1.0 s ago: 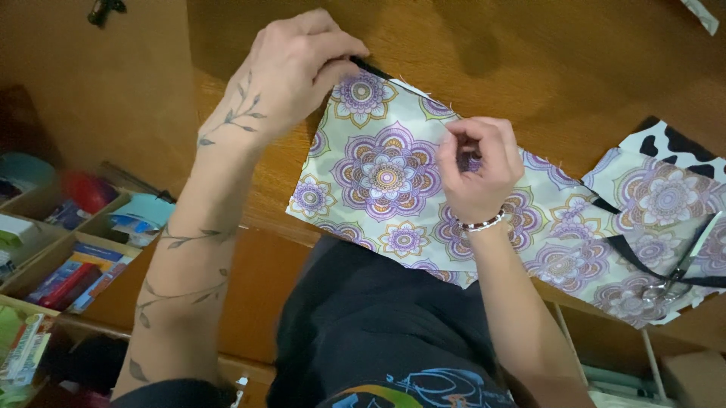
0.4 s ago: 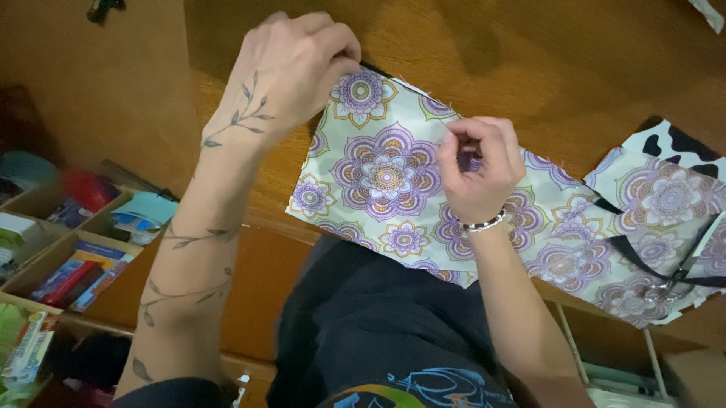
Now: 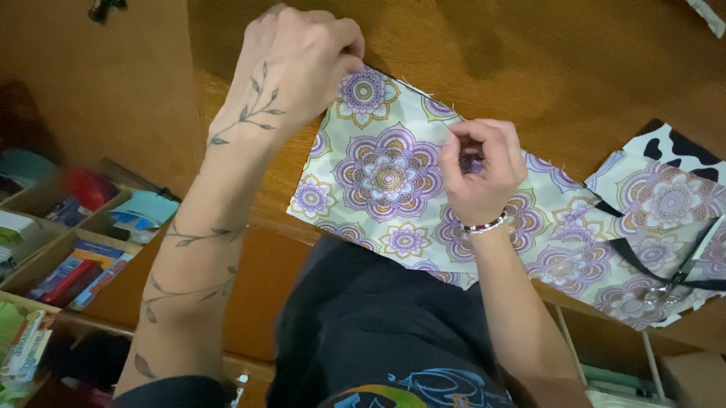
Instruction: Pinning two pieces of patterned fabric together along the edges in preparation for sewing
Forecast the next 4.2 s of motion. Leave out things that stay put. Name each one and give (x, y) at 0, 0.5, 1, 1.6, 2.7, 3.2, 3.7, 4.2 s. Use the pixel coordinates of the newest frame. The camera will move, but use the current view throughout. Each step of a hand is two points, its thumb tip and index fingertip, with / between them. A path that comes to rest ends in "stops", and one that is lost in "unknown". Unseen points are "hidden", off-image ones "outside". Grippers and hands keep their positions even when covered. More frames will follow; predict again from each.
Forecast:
purple mandala fabric panel with black zipper edge: (423, 187) (424, 188) (424, 190) (423, 192) (432, 208) (430, 204) (432, 225) (428, 224)
left hand: (357, 58)/(343, 61) (347, 58)/(347, 61) (349, 62)/(351, 61) (351, 61)/(354, 58) (349, 73)/(368, 85) (317, 33)/(340, 23) (446, 219)/(454, 151) (324, 128)/(309, 92)
right hand: (455, 132)/(456, 131) (454, 131)/(454, 130) (433, 123)/(428, 111) (396, 105)/(392, 94) (389, 99)/(384, 98) (424, 112)/(410, 103) (473, 240)/(521, 206) (510, 252)/(553, 238)

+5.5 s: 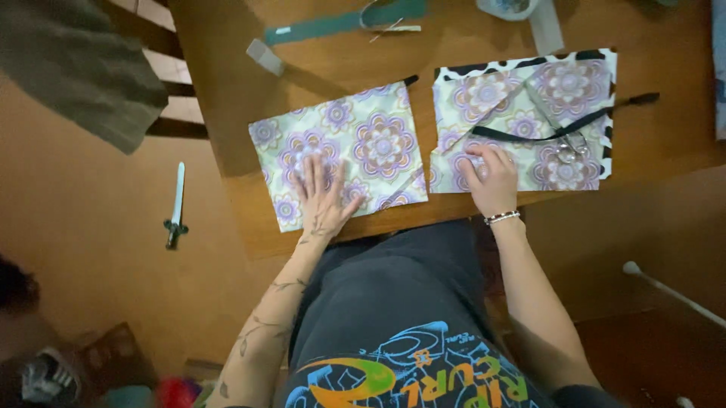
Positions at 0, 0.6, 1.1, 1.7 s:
purple mandala fabric panel with black zipper edge: (340, 155) (340, 155) (324, 166) (275, 168)
left hand: (363, 197)/(345, 161) (366, 185)/(337, 151) (326, 210)/(316, 158) (264, 192)/(281, 162)
right hand: (463, 162)/(465, 152) (490, 164)/(490, 158) (419, 143)/(418, 133) (424, 134)/(423, 126)

